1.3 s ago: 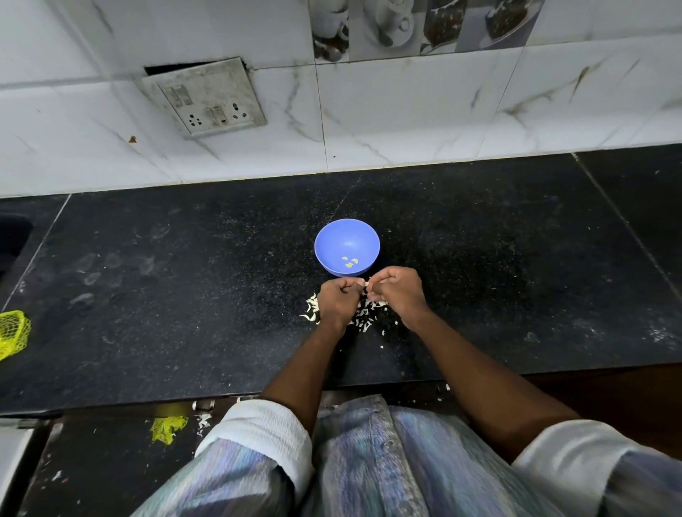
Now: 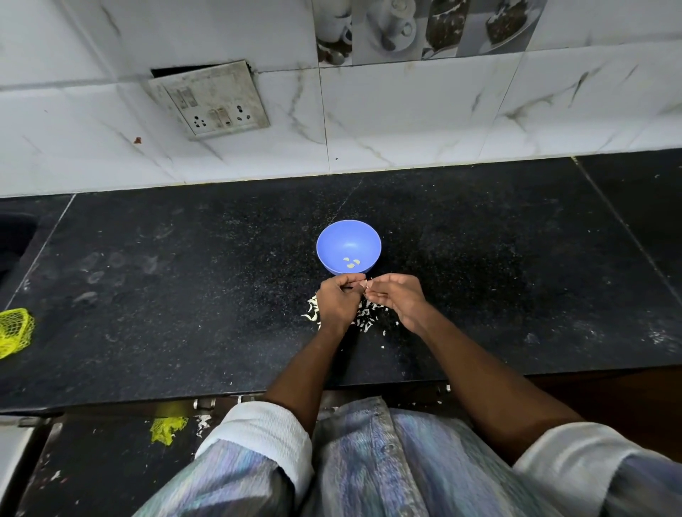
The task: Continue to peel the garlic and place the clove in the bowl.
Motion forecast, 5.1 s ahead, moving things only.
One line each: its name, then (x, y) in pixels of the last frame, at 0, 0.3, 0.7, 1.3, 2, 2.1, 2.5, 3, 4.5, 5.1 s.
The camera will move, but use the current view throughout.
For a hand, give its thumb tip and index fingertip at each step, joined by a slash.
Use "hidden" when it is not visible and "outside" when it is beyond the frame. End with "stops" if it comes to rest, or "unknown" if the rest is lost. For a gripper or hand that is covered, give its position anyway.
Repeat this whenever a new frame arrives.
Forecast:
left hand: (362, 287)/(364, 282) (363, 285)/(366, 286) (363, 287)/(365, 294) (362, 287)/(366, 288) (361, 289)/(363, 294) (359, 289)/(365, 291) (363, 289)/(365, 291) (363, 294)/(360, 299) (359, 286)/(358, 299) (365, 296)/(364, 300)

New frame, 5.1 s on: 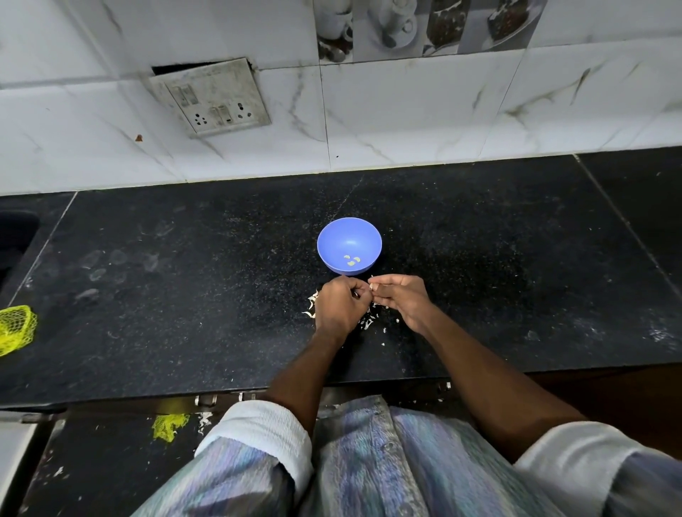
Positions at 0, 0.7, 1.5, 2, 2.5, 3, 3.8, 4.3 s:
left hand: (365, 293)/(365, 298) (357, 280)/(357, 301) (368, 290)/(368, 294) (367, 286)/(367, 293) (366, 287)/(365, 293) (366, 293)/(366, 294) (366, 289)/(367, 290) (362, 286)/(366, 290)

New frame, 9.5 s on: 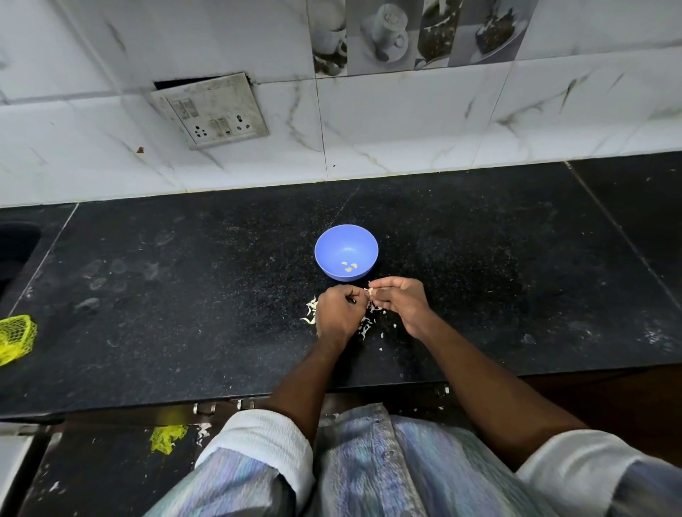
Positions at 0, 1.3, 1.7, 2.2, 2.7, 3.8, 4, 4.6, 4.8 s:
small garlic clove: (371, 292) (369, 292) (369, 294) (374, 295) (373, 282) (346, 274) stops
left hand: (363, 295)/(366, 297) (365, 298)/(365, 301) (359, 296)/(362, 296) (362, 306)/(366, 298) (363, 303)/(360, 308) (295, 321)/(311, 299) (298, 325)/(307, 308) (306, 328)/(308, 319) (305, 323)/(304, 313)
right hand: (374, 297)/(371, 288) (370, 299)/(365, 288) (371, 303)/(366, 294) (381, 301)/(373, 296) (375, 285)/(371, 278) (334, 315)/(327, 312) (330, 330)/(319, 325) (330, 323)/(317, 319) (326, 319)/(317, 313)

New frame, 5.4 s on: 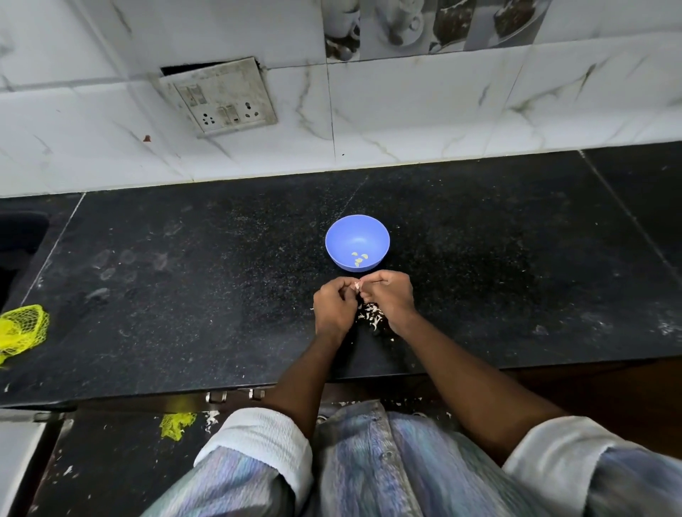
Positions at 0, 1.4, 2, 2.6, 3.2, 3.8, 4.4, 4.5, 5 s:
slender garlic clove: (357, 287) (375, 296) (368, 289) (373, 279) stops
left hand: (346, 293)/(357, 288) (367, 296)/(373, 292) (360, 286)/(362, 286) (370, 279)/(370, 284) (357, 295)/(369, 285) (372, 285)/(374, 288) (373, 291)/(366, 307) (373, 289)/(368, 306) (369, 285)/(378, 285)
right hand: (365, 290)/(362, 287) (377, 293)/(375, 291) (372, 288)/(369, 282) (376, 281)/(372, 279) (380, 284)/(376, 280) (377, 287)/(375, 285) (377, 292)/(376, 289) (377, 291)/(376, 288) (378, 283)/(375, 279)

